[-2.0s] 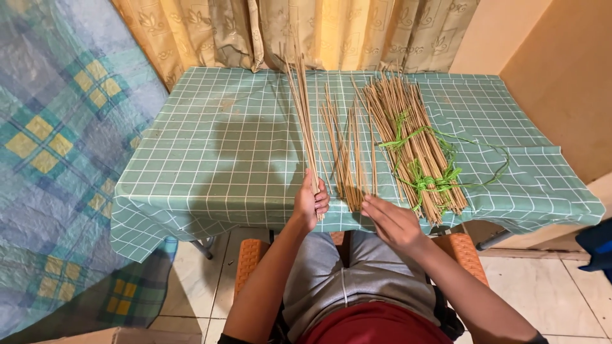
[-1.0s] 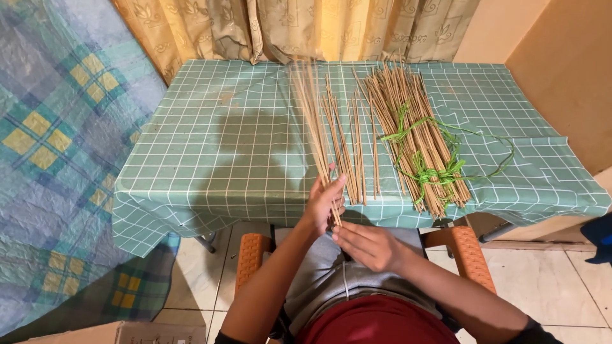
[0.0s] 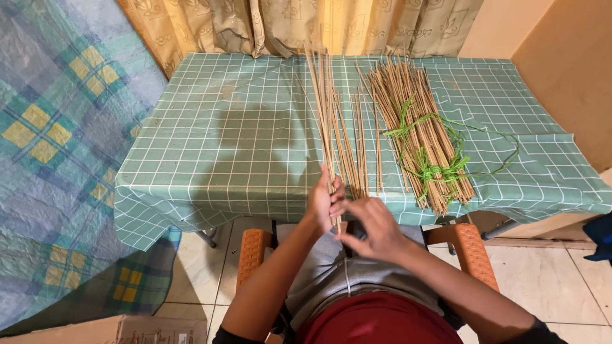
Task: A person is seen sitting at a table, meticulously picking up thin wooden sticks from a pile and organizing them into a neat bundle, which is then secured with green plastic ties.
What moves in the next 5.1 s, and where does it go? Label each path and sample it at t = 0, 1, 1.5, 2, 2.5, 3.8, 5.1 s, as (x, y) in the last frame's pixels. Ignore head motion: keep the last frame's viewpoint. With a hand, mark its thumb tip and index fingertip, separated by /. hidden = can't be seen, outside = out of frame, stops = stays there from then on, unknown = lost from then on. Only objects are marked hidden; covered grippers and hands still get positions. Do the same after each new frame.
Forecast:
bunch of thin wooden sticks: (324, 134) (287, 120) (290, 120) (295, 121) (296, 120) (299, 126) (305, 119)
left hand: (319, 165)/(339, 187) (295, 159)/(313, 175) (297, 159)/(312, 175) (300, 158)/(314, 175) (301, 158)/(315, 175) (304, 162)/(330, 176) (307, 160)/(323, 183)
right hand: (337, 234)/(341, 205) (341, 218)/(338, 196) (341, 211)/(331, 197) (348, 206)/(339, 186) (356, 201)/(350, 196) (337, 234)/(329, 226) (368, 192)/(362, 187)

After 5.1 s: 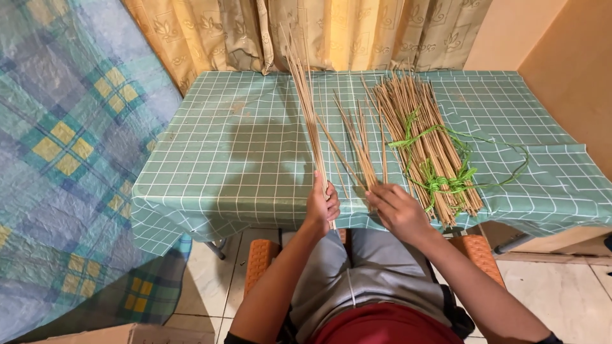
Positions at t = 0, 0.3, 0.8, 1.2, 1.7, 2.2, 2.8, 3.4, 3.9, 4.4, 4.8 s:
bunch of thin wooden sticks: (312, 132) (312, 134) (315, 134) (321, 144) (311, 139) (318, 138) (317, 136) (330, 140) (314, 138) stops
left hand: (313, 171)/(329, 194) (314, 171)/(330, 193) (316, 173)/(332, 195) (325, 171)/(347, 187) (306, 174)/(333, 193) (317, 174)/(339, 196) (328, 179)/(345, 192) (328, 180)/(347, 197) (311, 172)/(332, 190) stops
right hand: (373, 202)/(367, 198) (377, 202)/(373, 194) (380, 198)/(379, 195) (360, 223)/(358, 221) (336, 254)/(332, 246) (343, 245)/(348, 209) (346, 247)/(350, 212) (349, 236)/(353, 207) (355, 220)/(343, 199) (356, 212)/(352, 208) (389, 200)/(386, 194)

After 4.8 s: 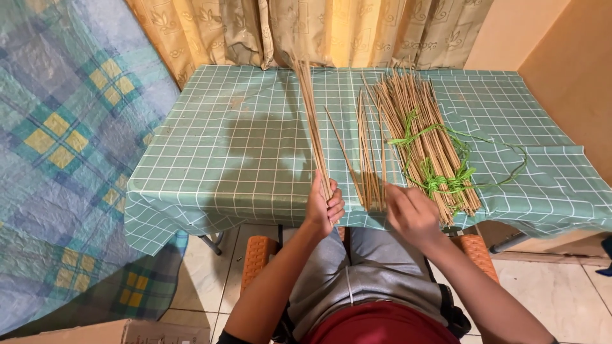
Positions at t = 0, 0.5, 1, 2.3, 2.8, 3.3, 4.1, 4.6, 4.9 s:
bunch of thin wooden sticks: (314, 134) (333, 128) (335, 142) (328, 143) (321, 134) (321, 142) (316, 132) (319, 134) (322, 136)
loose thin wooden sticks: (365, 151) (365, 151) (365, 151) (365, 151) (365, 151) (365, 151) (365, 151) (371, 150) (373, 141)
left hand: (314, 170)/(333, 189) (337, 176)/(344, 197) (321, 176)/(344, 201) (324, 173)/(343, 192) (339, 173)/(345, 191) (314, 169)/(344, 187) (319, 167)/(335, 192) (322, 169)/(335, 193) (326, 173)/(347, 192)
right hand: (388, 198)/(386, 192) (343, 249)/(341, 249) (347, 239)/(358, 231) (389, 203)/(380, 195) (353, 244)/(339, 236) (339, 247)/(339, 229) (358, 215)/(353, 197) (379, 201)/(369, 193) (388, 203)/(376, 196)

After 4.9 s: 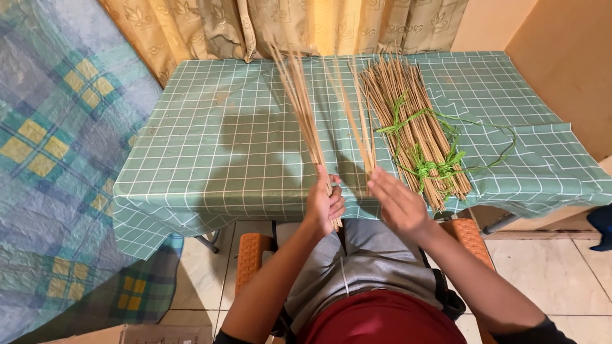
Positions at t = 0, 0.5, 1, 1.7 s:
bunch of thin wooden sticks: (309, 129) (300, 125) (280, 125) (310, 136)
left hand: (315, 166)/(337, 184) (330, 170)/(335, 191) (323, 165)/(324, 195) (322, 169)/(336, 201)
right hand: (377, 194)/(366, 187) (341, 233)/(331, 228) (340, 242)/(337, 224) (347, 247)/(352, 227)

